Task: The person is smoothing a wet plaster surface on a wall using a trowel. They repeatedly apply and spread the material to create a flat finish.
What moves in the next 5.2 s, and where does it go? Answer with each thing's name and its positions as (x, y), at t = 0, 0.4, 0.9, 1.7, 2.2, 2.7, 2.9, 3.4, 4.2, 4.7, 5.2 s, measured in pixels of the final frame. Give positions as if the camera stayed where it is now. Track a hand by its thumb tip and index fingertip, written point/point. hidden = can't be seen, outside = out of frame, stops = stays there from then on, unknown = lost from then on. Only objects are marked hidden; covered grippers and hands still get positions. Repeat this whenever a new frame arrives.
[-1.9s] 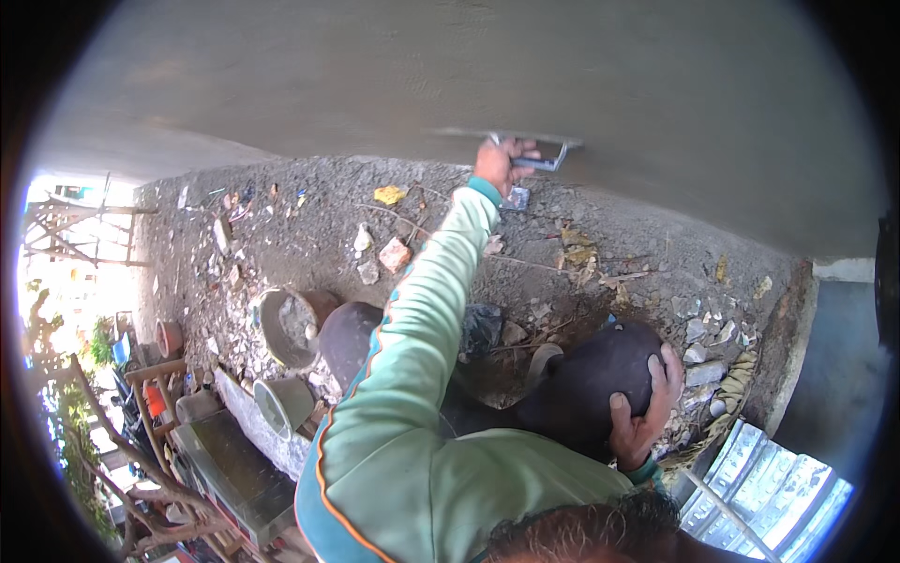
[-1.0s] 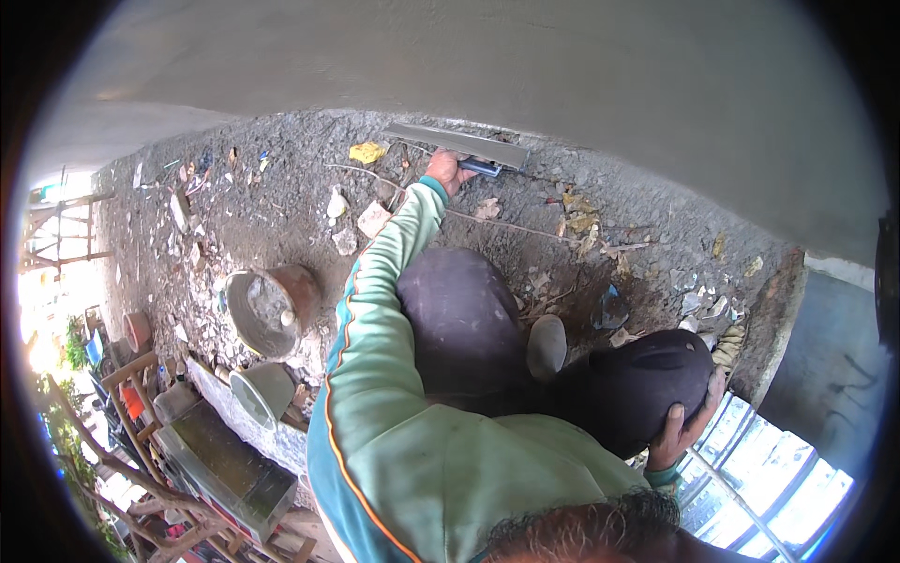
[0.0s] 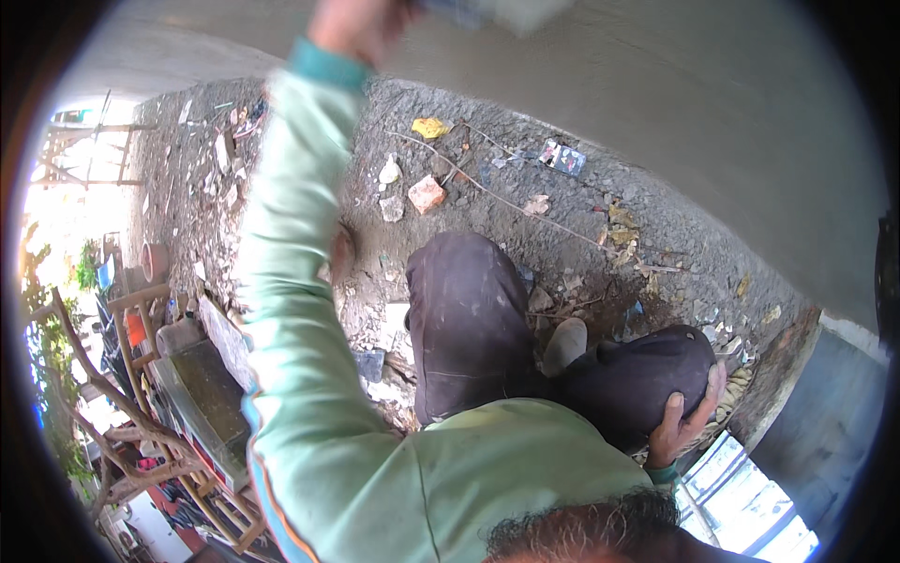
rectangular steel plastering trowel: (478, 10) (476, 128) (467, 104) (480, 130) (472, 45) (492, 84) (558, 147) (583, 125) (688, 43) hidden hidden
left hand: outside (474, 124)/(478, 117) (465, 101)/(465, 89) (482, 130)/(483, 118) (479, 43)/(490, 47) (493, 69)/(493, 64) (565, 151)/(565, 141) unknown
right hand: (681, 396)/(716, 367) (682, 412)/(723, 391) (682, 409)/(722, 389) (684, 396)/(718, 371) (684, 398)/(719, 376) (664, 375)/(700, 339) (666, 385)/(705, 354) (666, 374)/(703, 338) (697, 139)/(730, 97) unknown

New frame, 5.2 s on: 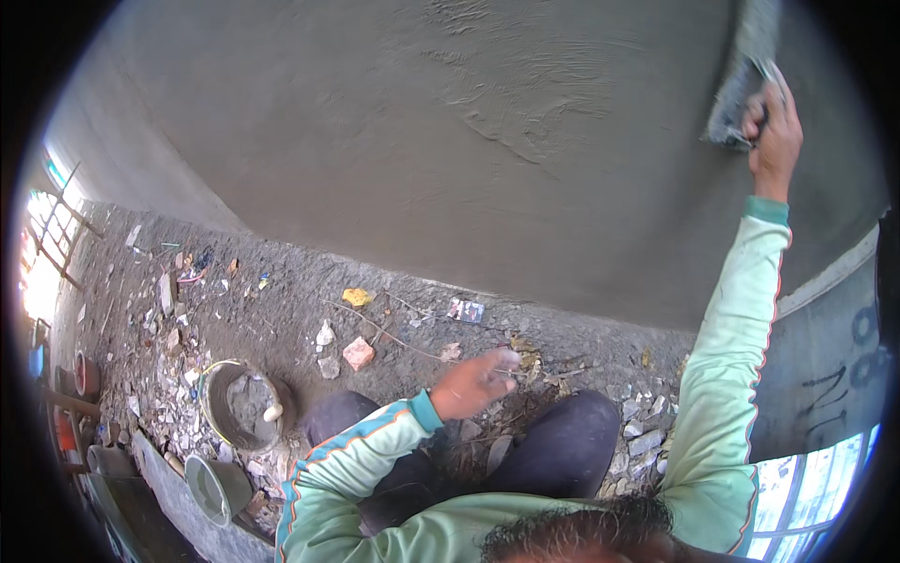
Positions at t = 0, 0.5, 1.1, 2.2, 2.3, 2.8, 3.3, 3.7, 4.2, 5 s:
rectangular steel plastering trowel: (747, 70) (470, 197) (740, 105) (588, 299) (600, 287) (672, 155) (730, 156) (559, 213) (783, 149) (719, 20)
left hand: (511, 385)/(516, 360) (517, 407)/(520, 377) (520, 412)/(525, 385) (517, 440)/(522, 404) (520, 444)/(524, 408) (502, 425)/(499, 406) (507, 420)/(509, 399) (506, 428)/(512, 403) (499, 415)/(500, 397) (508, 405)/(511, 388)
right hand: (772, 84)/(759, 65) (466, 229)/(462, 192) (764, 102)/(757, 81) (589, 319)/(581, 293) (607, 309)/(596, 286) (672, 166)/(687, 131) (736, 148)/(744, 132) (558, 232)/(562, 206) (803, 141)/(803, 131) (731, 22)/(738, 10)

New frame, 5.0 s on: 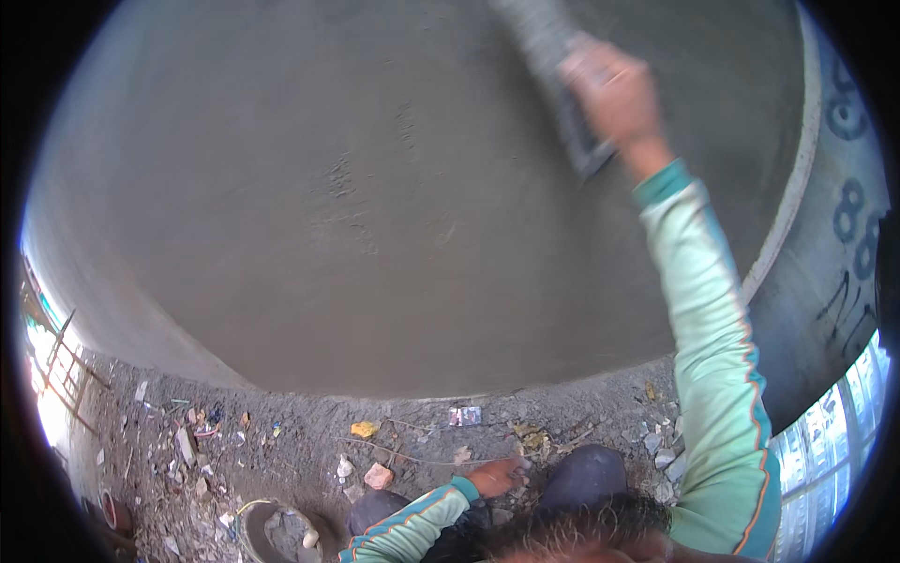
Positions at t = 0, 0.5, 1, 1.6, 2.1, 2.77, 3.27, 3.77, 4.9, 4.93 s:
rectangular steel plastering trowel: (558, 73) (410, 161) (496, 339) (416, 175) (426, 370) (386, 308) (481, 368) (518, 179) (594, 196) (601, 183)
left hand: (526, 482)/(526, 467) (536, 486)/(533, 468) (529, 488)/(524, 471) (534, 497)/(534, 478) (524, 484)/(521, 464) (522, 487)/(517, 474) (527, 488)/(520, 473) (524, 490)/(517, 476) (519, 501)/(516, 486) (519, 501)/(516, 486)
right hand: (566, 69)/(572, 49) (415, 159)/(408, 134) (492, 351)/(479, 337) (361, 166)/(361, 138) (405, 381)/(402, 373) (393, 318)/(382, 299) (488, 371)/(483, 360) (457, 186)/(445, 161) (590, 184)/(589, 157) (593, 174)/(590, 148)

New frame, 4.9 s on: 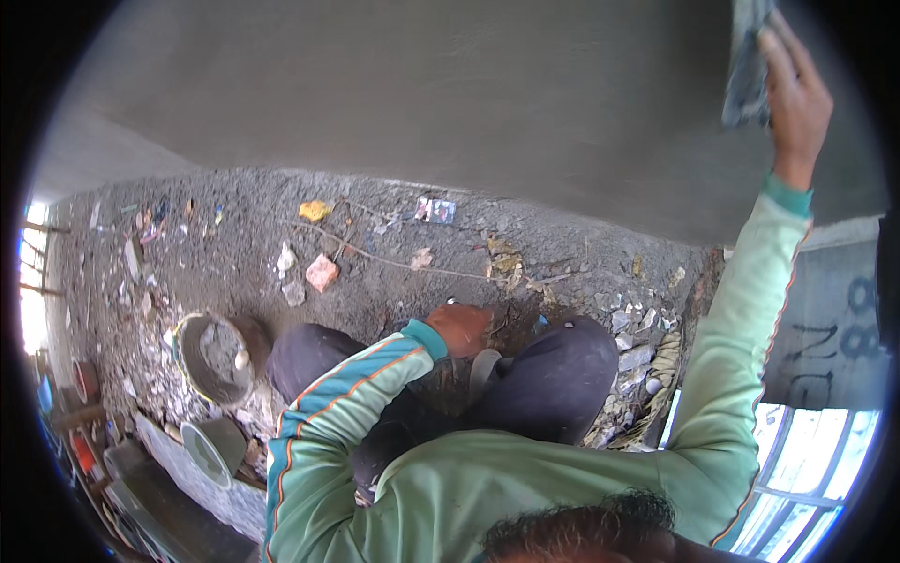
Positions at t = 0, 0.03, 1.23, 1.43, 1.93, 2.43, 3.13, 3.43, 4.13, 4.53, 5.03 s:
rectangular steel plastering trowel: (750, 51) (766, 47) (521, 100) (518, 135) outside hidden hidden (284, 18) outside (284, 80) outside
left hand: (482, 343)/(482, 321) (482, 342)/(482, 320) (439, 288)/(423, 263) (479, 317)/(468, 295) (446, 312)/(441, 293) (429, 304)/(424, 285) (449, 295)/(445, 275) (454, 297)/(450, 277) (453, 326)/(450, 300) (438, 310)/(435, 287) (457, 323)/(457, 297)
right hand: (756, 36)/(763, 15) (766, 33)/(770, 10) (544, 141)/(530, 109) (526, 156)/(512, 123) (542, 18)/outside unknown

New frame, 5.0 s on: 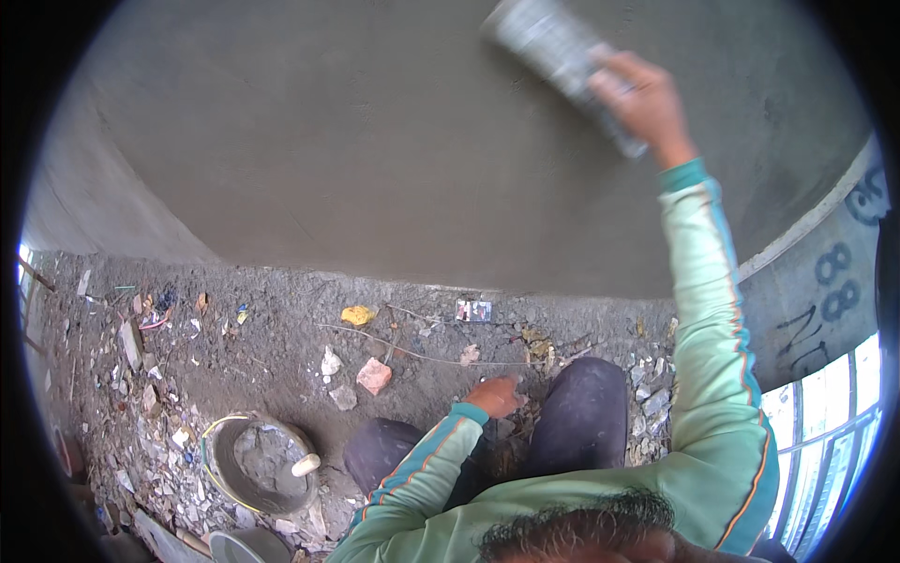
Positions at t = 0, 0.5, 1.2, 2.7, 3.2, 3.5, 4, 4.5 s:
rectangular steel plastering trowel: (570, 68) (598, 48) (554, 218) (562, 29) (504, 225) (727, 109) (518, 250) (743, 132)
left hand: (522, 399)/(514, 379) (509, 390)/(500, 370) (511, 394)/(501, 375) (504, 393)/(495, 375) (502, 396)/(492, 375) (514, 396)/(506, 375) (504, 401)/(493, 385) (511, 401)/(501, 383)
right hand: (592, 83)/(591, 59) (624, 69)/(616, 45) (559, 222)/(548, 200) (567, 43)/(571, 18) (518, 229)/(509, 209) (720, 95)/(718, 79) (518, 260)/(505, 245) (718, 137)/(724, 120)

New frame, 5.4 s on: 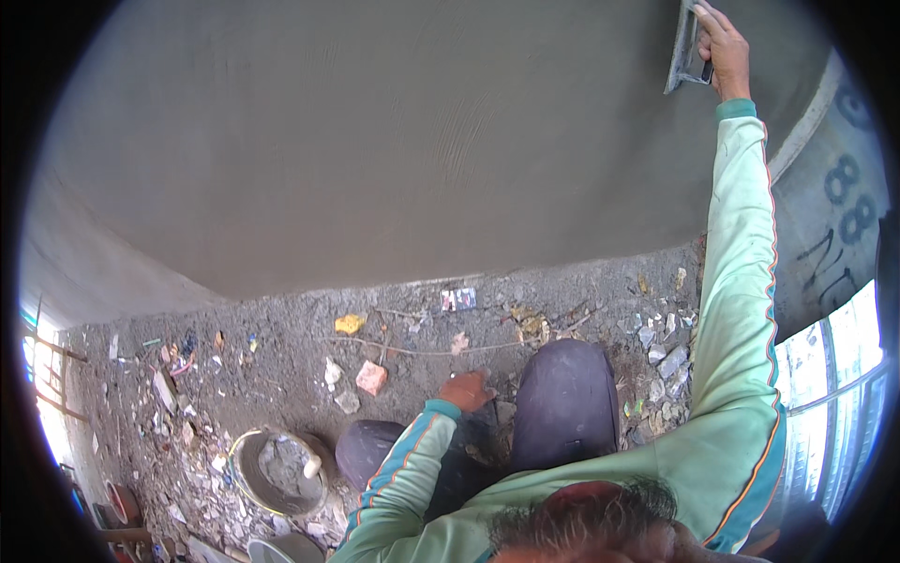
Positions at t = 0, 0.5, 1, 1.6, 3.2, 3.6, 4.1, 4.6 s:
rectangular steel plastering trowel: (688, 34) (547, 226) (534, 247) (516, 275) hidden (463, 318) (406, 242) hidden
left hand: (494, 394)/(481, 379) (491, 395)/(480, 380) (493, 392)/(483, 378) (504, 368)/(501, 360) (429, 27)/(440, 40) (469, 310)/(475, 307) (416, 238)/(419, 236) (392, 91)/(422, 104)
right hand: (685, 18)/(682, 6) (546, 237)/(530, 223) unknown

